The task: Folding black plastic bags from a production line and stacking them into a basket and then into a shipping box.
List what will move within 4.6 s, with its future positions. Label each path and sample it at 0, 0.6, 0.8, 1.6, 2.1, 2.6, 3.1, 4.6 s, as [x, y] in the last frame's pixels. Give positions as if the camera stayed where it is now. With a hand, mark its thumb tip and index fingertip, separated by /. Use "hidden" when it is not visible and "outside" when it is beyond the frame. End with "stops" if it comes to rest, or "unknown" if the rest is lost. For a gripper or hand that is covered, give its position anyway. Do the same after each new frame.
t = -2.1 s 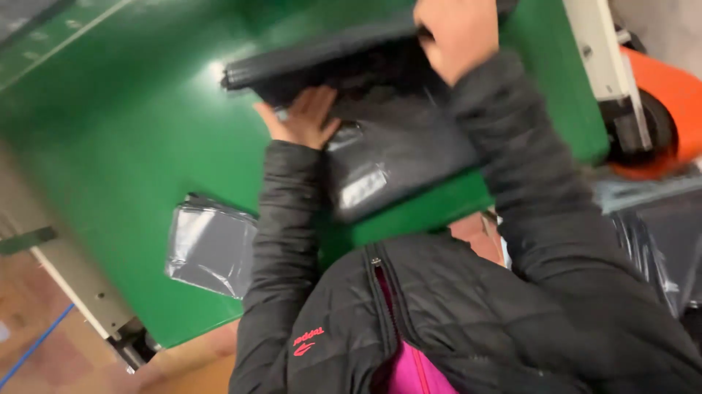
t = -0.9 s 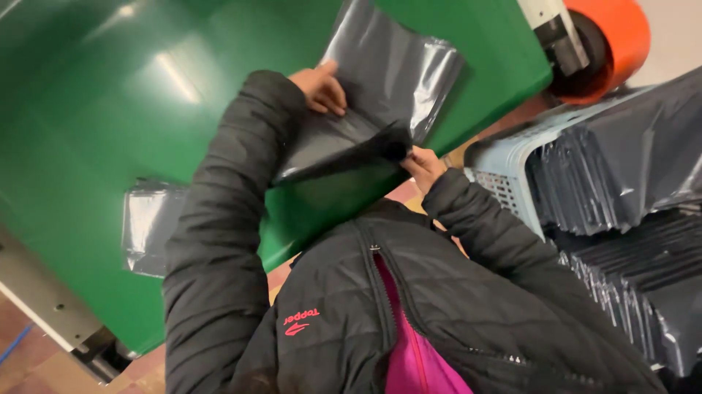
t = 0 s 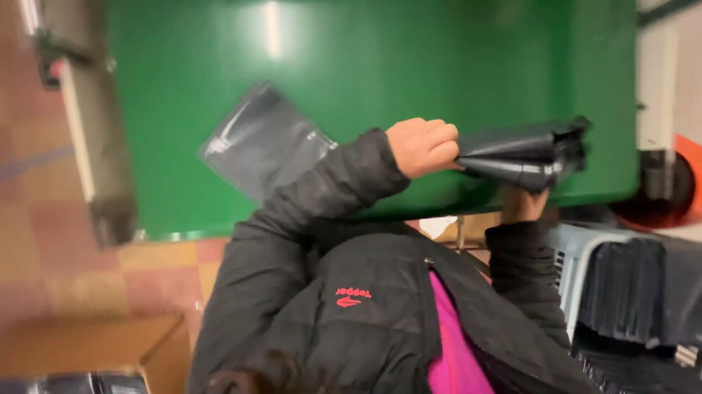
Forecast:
black plastic bag: [524, 156] [325, 152] [424, 189] [570, 315] outside hidden hidden hidden
black plastic bag: [263, 142] [379, 181] [417, 194] [570, 323] outside hidden hidden hidden
left hand: [449, 160]/[438, 146] [288, 123]/[262, 105] [401, 131]/[396, 99] [490, 285]/[510, 277] [529, 310]/[548, 311] [410, 242]/[409, 224] [195, 193]/[197, 192] [240, 229]/[255, 224]
right hand: [514, 178]/[531, 162] [358, 183]/[373, 164] [417, 221]/[468, 213] [582, 363]/[586, 365] outside outside [434, 179]/[444, 162] [469, 201]/[458, 199]

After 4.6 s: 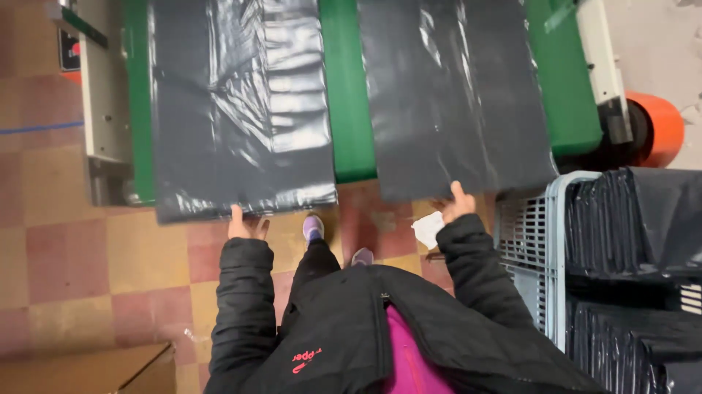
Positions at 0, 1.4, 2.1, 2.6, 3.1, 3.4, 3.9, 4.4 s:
black plastic bag: [241, 104] [226, 18] [235, 16] [248, 35] [224, 48] [235, 58] [246, 61] [298, 92]
black plastic bag: [455, 93] [463, 105] stops
left hand: [235, 205]/[250, 204] [163, 114]/[160, 118] [174, 111]/[158, 105] [169, 1]/[220, 12] [167, 82]/[150, 57] [200, 146]/[190, 111] [202, 143]/[200, 138] [249, 96]/[250, 95]
right hand: [455, 181]/[446, 184] [337, 47]/[342, 55] unknown

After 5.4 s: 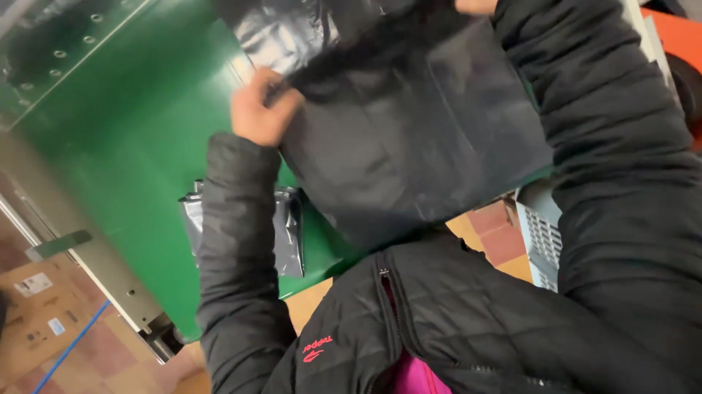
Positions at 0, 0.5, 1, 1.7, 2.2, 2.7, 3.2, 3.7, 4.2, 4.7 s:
black plastic bag: [280, 232] [280, 232] [280, 232] [280, 232] [280, 232] [280, 232] [280, 232] [291, 199] [274, 270] [522, 257]
black plastic bag: [406, 120] [368, 77] [378, 103] [409, 115] [444, 103] [479, 99] [315, 175] [319, 156] [305, 212] [521, 184]
left hand: [296, 99]/[284, 86] [258, 48]/[240, 39] [258, 90]/[311, 76] [378, 218]/[369, 196] [405, 73]/[409, 111] [424, 87]/[403, 81] [214, 266]/[200, 271] [240, 196]/[215, 198] [237, 265]/[222, 259] [359, 331]/[335, 330]

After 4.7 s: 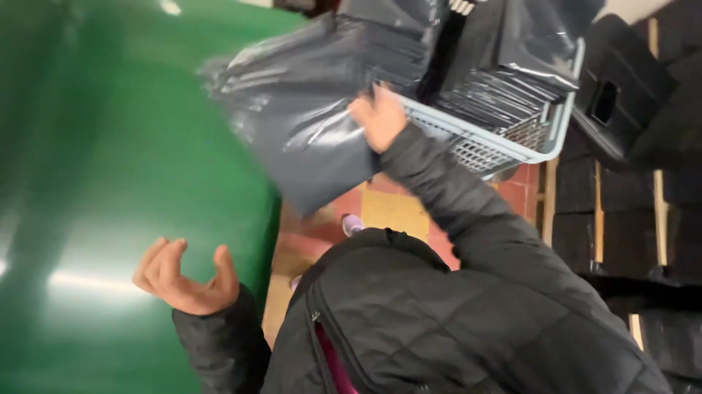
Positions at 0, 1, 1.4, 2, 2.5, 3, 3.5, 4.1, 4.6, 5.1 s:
black plastic bag: [302, 118] [563, 28] hidden hidden hidden hidden hidden hidden hidden hidden
black plastic bag: [302, 112] [561, 25] hidden hidden hidden hidden hidden hidden hidden hidden
black plastic bag: hidden hidden hidden outside outside [125, 379] [70, 373] [18, 364] [25, 356] [34, 356]
black plastic bag: hidden hidden hidden outside outside [186, 135] [161, 130] [153, 109] stops
left hand: [222, 243]/[179, 244] [244, 235]/[234, 234] [209, 311]/[211, 324] [229, 362]/[254, 353] [250, 365]/[253, 356] outside outside outside outside outside
right hand: [362, 111]/[361, 97] outside [324, 7]/outside [278, 169]/[283, 168] [283, 170]/[282, 172] [289, 152]/[287, 140] [162, 197]/[144, 227] [154, 258]/[157, 249] outside unknown

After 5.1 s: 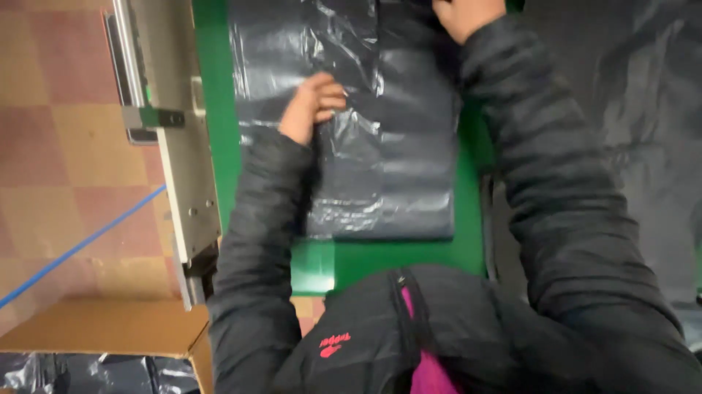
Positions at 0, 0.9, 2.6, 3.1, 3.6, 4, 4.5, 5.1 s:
black plastic bag: [356, 120] [351, 215] [376, 189] stops
black plastic bag: [631, 153] [631, 153] [613, 187] [560, 106] [600, 125] [597, 171] [594, 181] [616, 194]
left hand: [305, 93]/[330, 79] [277, 244]/[274, 233] [579, 116]/[577, 96] [524, 79]/[512, 70] [525, 66]/[556, 70] [514, 128]/[519, 115] [542, 249]/[538, 241] [619, 161]/[586, 153]

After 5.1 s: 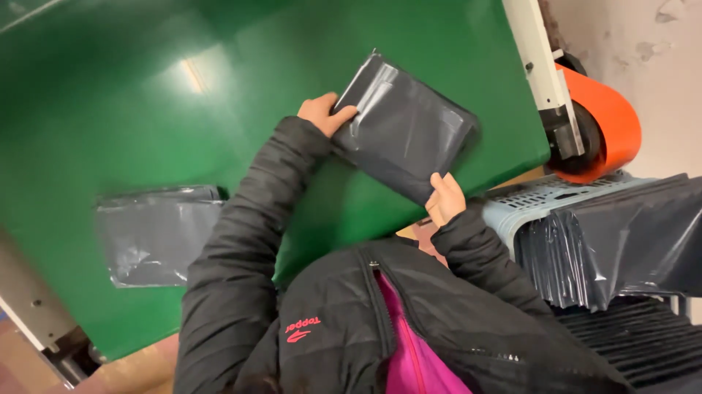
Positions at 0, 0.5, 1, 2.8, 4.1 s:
black plastic bag: [157, 236] [157, 236] [184, 239] [277, 215] [616, 246]
black plastic bag: [406, 129] [401, 160] [178, 226] [281, 207] [620, 243]
left hand: [353, 109]/[340, 112] [340, 185]/[326, 172] [121, 233]/[90, 239] unknown
right hand: [434, 174]/[425, 165] [418, 174]/[431, 157] [220, 232]/[223, 202] [316, 241]/[337, 210] [663, 283]/outside

